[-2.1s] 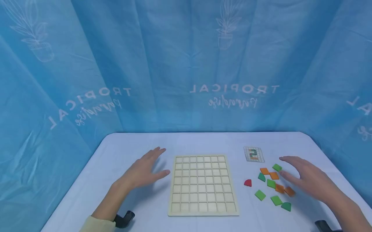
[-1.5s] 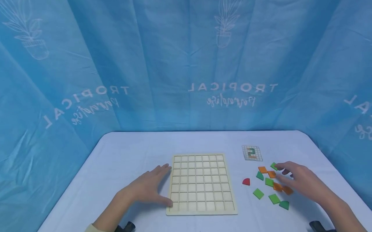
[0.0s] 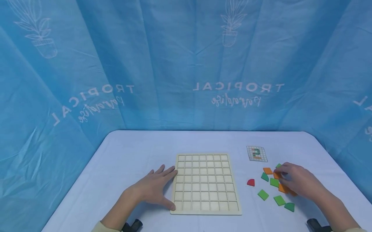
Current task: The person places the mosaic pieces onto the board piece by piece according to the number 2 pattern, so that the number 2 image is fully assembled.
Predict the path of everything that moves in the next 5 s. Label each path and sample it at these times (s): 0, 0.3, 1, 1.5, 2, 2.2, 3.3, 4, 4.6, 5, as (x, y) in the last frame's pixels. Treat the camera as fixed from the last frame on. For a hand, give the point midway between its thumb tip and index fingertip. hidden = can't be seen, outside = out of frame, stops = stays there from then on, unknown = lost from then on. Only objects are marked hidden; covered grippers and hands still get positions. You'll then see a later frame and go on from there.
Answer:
orange square mosaic tile: (277, 175) (277, 175) (276, 174) (264, 171) (248, 168) (243, 167) (223, 165) (210, 162) (199, 163) (196, 164)
right hand: (270, 178) (271, 178) (269, 176) (257, 172) (242, 168) (238, 167) (218, 165) (206, 161) (194, 162) (192, 164)

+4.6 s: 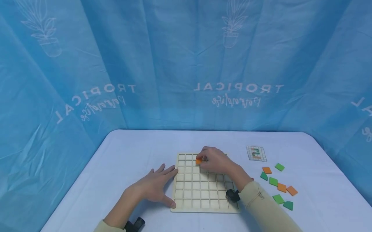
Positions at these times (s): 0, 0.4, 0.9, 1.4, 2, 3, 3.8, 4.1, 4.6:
right hand: (195, 161) (192, 163) (191, 163) (192, 163) (191, 160) (213, 160) (236, 160) (244, 163) (253, 166)

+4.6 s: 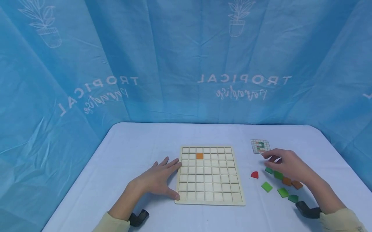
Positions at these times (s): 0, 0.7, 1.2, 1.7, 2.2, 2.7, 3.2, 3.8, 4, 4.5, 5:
light green square mosaic tile: (278, 175) (278, 175) (278, 175) (278, 174) (277, 174) (277, 172) (272, 166) (258, 161) (255, 160) (243, 160) (235, 161)
right hand: (257, 160) (264, 168) (267, 173) (268, 175) (268, 175) (267, 172) (263, 165) (250, 160) (247, 160) (236, 160) (227, 161)

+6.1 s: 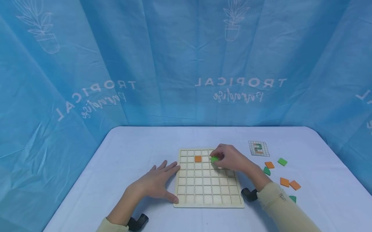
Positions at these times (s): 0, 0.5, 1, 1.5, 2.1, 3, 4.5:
light green square mosaic tile: (214, 159) (207, 159) stops
right hand: (208, 159) (201, 159) (199, 159) (198, 158) (199, 158) (200, 158) (224, 156)

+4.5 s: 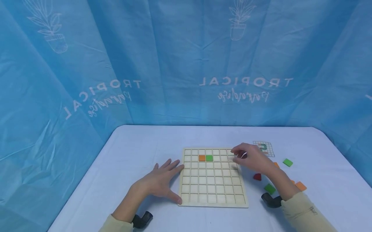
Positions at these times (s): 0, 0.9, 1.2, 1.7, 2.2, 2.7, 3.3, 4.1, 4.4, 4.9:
dark green quarter-circle mosaic tile: (271, 172) (271, 172) (271, 172) (271, 172) (271, 170) (271, 171) (272, 171) (265, 166) (262, 164) (254, 160)
right hand: (228, 156) (249, 157) (257, 157) (262, 166) (262, 170) (262, 172) (263, 172) (257, 166) (254, 164) (247, 160)

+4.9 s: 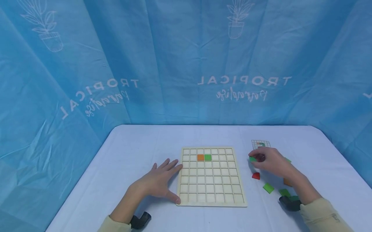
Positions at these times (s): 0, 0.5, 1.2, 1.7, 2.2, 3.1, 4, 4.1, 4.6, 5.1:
dark green quarter-circle mosaic tile: (252, 159) (246, 158) (231, 157) (222, 157) (215, 156) stops
right hand: (246, 159) (240, 158) (226, 157) (215, 157) (209, 156) (208, 158) (221, 153) (224, 153) (242, 158) (252, 169)

